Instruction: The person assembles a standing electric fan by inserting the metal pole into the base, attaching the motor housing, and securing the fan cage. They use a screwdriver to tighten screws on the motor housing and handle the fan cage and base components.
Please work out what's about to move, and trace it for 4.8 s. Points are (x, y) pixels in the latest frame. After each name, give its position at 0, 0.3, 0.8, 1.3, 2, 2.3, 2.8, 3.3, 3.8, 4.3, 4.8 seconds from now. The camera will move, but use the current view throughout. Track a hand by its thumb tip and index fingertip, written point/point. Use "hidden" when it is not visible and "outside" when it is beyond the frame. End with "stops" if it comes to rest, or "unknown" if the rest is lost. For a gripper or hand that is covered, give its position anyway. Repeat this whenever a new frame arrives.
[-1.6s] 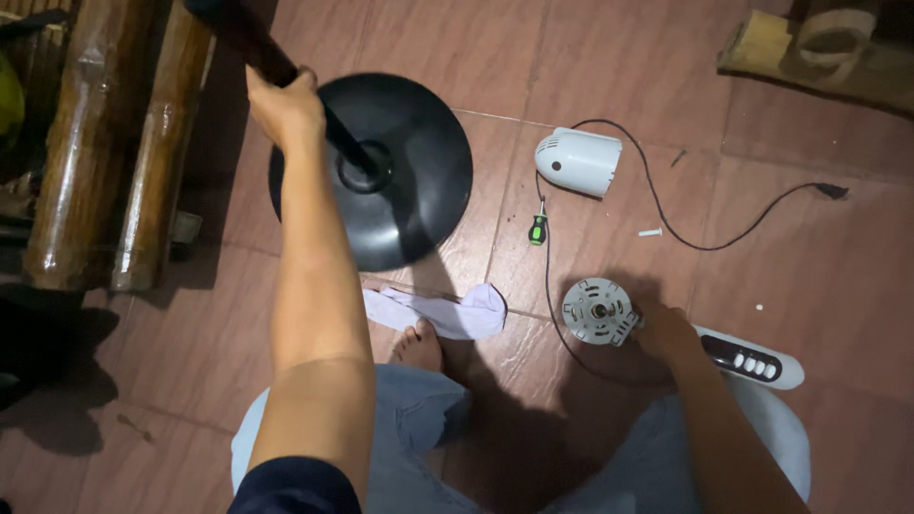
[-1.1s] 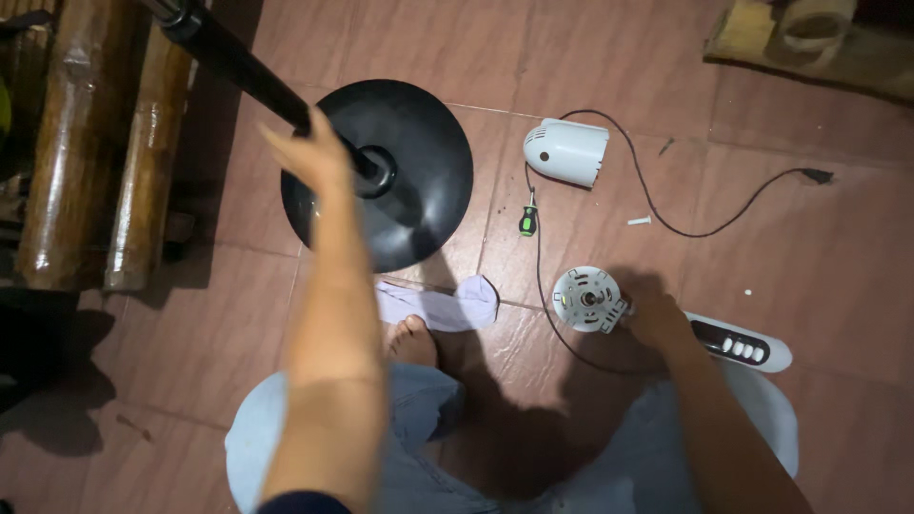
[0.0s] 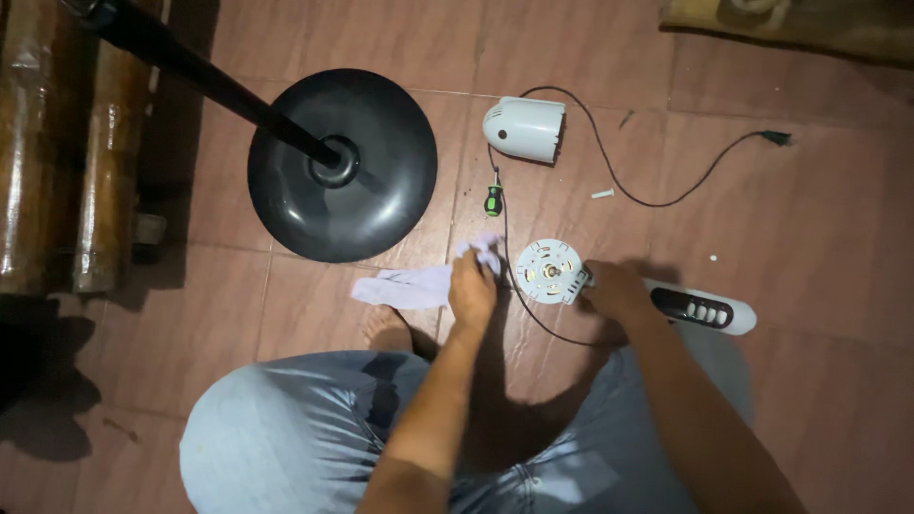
lavender cloth: (426, 284) (461, 240) stops
white fan motor with control panel: (578, 281) (577, 277) (573, 270) (574, 269) (586, 269) (579, 260) (581, 260) (584, 264) (718, 229) stops
left hand: (486, 266)/(477, 250) (523, 261)/(509, 243) (524, 266)/(509, 244) (521, 266)/(504, 244) (498, 228)/(493, 218) (503, 207)/(503, 196) (497, 215)/(500, 211) (517, 209)/(517, 197) (539, 178)/(545, 167) (627, 258)/(630, 247) unknown
right hand: (582, 289)/(588, 276) (574, 290)/(582, 261) (569, 288)/(570, 244) (576, 295)/(579, 244) (586, 284)/(594, 250) (598, 278)/(602, 255) (596, 274)/(603, 248) (602, 260)/(601, 239) (606, 259)/(608, 240) (718, 321)/(710, 301) unknown

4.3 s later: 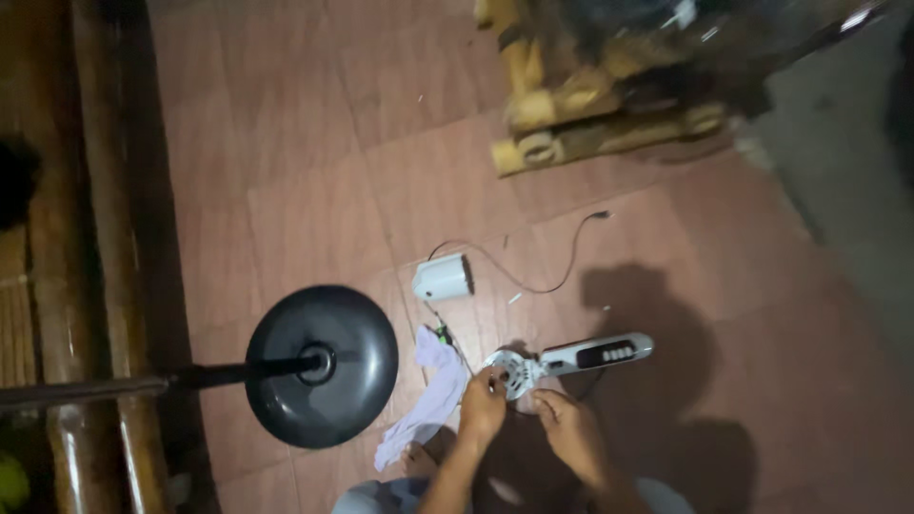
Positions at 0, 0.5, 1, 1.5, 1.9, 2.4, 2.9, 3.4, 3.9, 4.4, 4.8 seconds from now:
left hand: (500, 380)/(502, 371) (566, 481)/(562, 449) outside outside/(782, 511) outside/(540, 500) (547, 371)/(566, 337) (622, 219)/(631, 201) outside outside outside outside/(846, 289)
right hand: (538, 402)/(535, 391) (693, 507)/(680, 473) outside outside outside outside/(874, 329) outside outside outside outside outside/(891, 202)

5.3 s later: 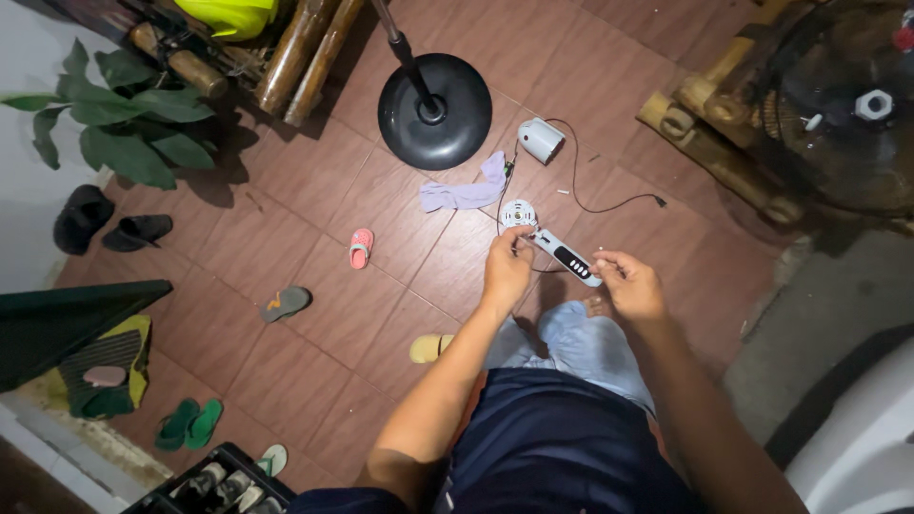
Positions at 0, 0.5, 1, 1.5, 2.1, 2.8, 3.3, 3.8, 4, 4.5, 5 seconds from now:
black rear fan grille with white nut: (870, 106) (870, 106) (870, 106) (870, 106) (858, 122) (870, 118) (743, 137) (576, 168) (532, 199) (429, 275) (407, 273)
front fan grille with translucent blades: (865, 114) (865, 114) (865, 114) (865, 114) (856, 129) (868, 125) (747, 141) (581, 170) (535, 199) (433, 273) (411, 271)
left hand: (527, 249)/(529, 232) (522, 245)/(525, 232) (645, 238)/(652, 227) (759, 162)/(720, 145) (741, 141)/(734, 131) (743, 150)/(742, 131) (639, 200)/(621, 185) (515, 269)/(506, 262) (482, 298)/(477, 287) (414, 372)/(416, 361) (409, 367)/(412, 356)
right hand: (600, 263)/(594, 256) (652, 264)/(646, 256) (796, 241)/(784, 235) (896, 230)/(874, 244) (859, 230)/(851, 221) (874, 233)/(883, 226) (799, 241)/(802, 231) (673, 230)/(669, 222) (631, 254)/(627, 245) (527, 298)/(526, 286) (504, 279)/(498, 271)

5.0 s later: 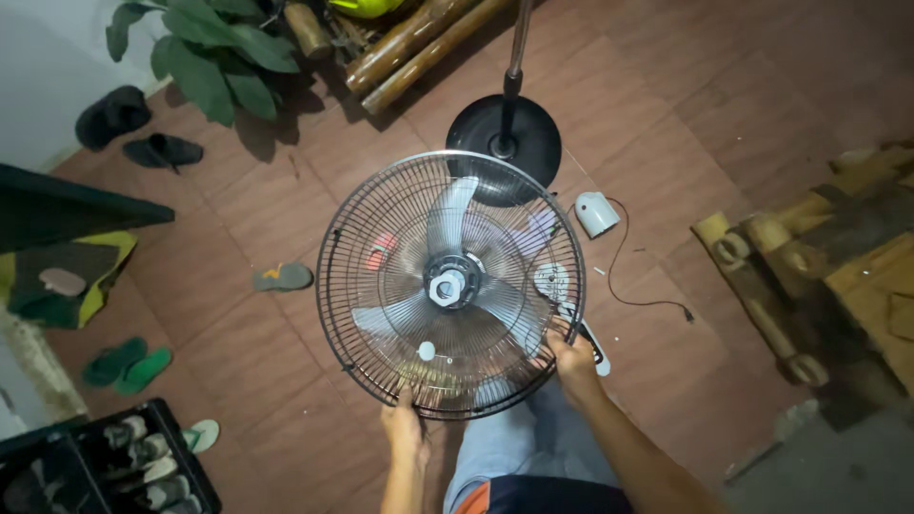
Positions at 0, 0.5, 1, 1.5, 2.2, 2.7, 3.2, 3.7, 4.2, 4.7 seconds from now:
black rear fan grille with white nut: (450, 284) (471, 278) (459, 296) (456, 297) (443, 306) (433, 299) (409, 273) (403, 258) (402, 268) (424, 256)
front fan grille with translucent blades: (454, 284) (474, 277) (464, 295) (462, 295) (449, 305) (439, 298) (415, 272) (409, 259) (409, 268) (430, 256)
left hand: (407, 385)/(413, 375) (433, 385)/(426, 371) (428, 410)/(421, 392) (423, 409)/(416, 391) (414, 420)/(406, 404) (401, 411)/(396, 396) (373, 380)/(368, 364) (375, 359)/(374, 347) (382, 366)/(381, 356) (399, 347)/(398, 337)
right hand: (551, 332)/(546, 321) (574, 322)/(570, 311) (568, 326)/(561, 316) (567, 328)/(559, 316) (556, 333)/(549, 322) (543, 329)/(534, 324) (514, 313)/(507, 306) (503, 293)/(497, 286) (503, 291)/(497, 294) (517, 285)/(514, 285)

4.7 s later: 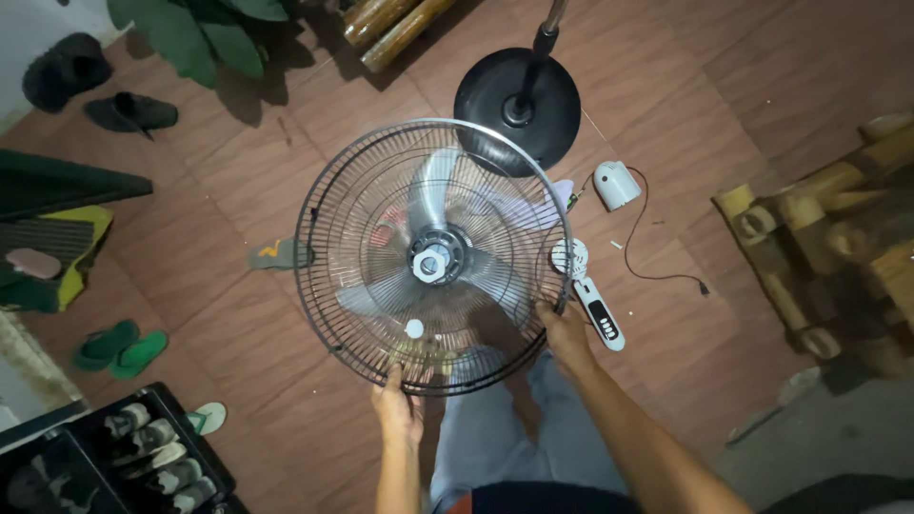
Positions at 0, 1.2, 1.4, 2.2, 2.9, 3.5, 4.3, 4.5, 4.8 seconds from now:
lavender cloth: (540, 208) (540, 208) (540, 208) (540, 208) (540, 208) (535, 242) (538, 240) (521, 266) (517, 275)
black rear fan grille with white nut: (433, 260) (466, 206) (469, 211) (454, 220) (449, 223) (446, 218) (464, 215) stops
front fan grille with translucent blades: (440, 260) (468, 216) (469, 220) (452, 225) (446, 219) (445, 211) (462, 209) stops
left hand: (397, 365)/(396, 351) (436, 285)/(434, 278) (441, 285)/(439, 279) (437, 280)/(436, 273) (430, 272)/(431, 267) (424, 264)/(428, 263) (448, 240)/(440, 232) stops
right hand: (540, 303)/(535, 301) (537, 243)/(534, 241) (532, 245)/(529, 243) (508, 238)/(505, 234) (493, 236)/(490, 239) (529, 247)/(524, 238) (544, 223)/(536, 220) (523, 258)/(517, 256) (523, 249)/(522, 252)

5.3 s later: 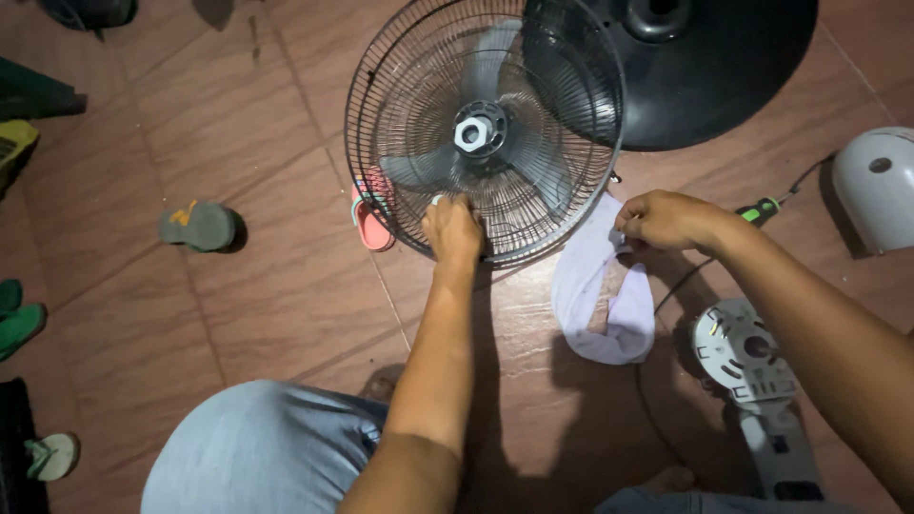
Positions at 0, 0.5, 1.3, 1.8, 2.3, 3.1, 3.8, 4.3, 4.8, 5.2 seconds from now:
lavender cloth: (597, 293) (587, 338) stops
black rear fan grille with white nut: (477, 131) (476, 138) (462, 157) (432, 105) (400, 48) (443, 105) (443, 177) (443, 170) (433, 171) (429, 174)
left hand: (478, 210)/(469, 203) (525, 211)/(523, 200) (554, 226)/(555, 214) (612, 310)/(626, 304) (494, 240)/(497, 244) (518, 225)/(511, 229) (562, 333)/(572, 339) (522, 234)/(519, 228) (526, 239)/(525, 225) (529, 245)/(528, 237)
right hand: (622, 228)/(619, 235) (604, 177)/(611, 185) (601, 186)/(607, 182) (620, 123)/(611, 117) (629, 73)/(617, 72) (616, 157)/(609, 148) (573, 215)/(572, 197) (553, 234)/(557, 249) (547, 246)/(541, 256) (536, 248)/(527, 245)

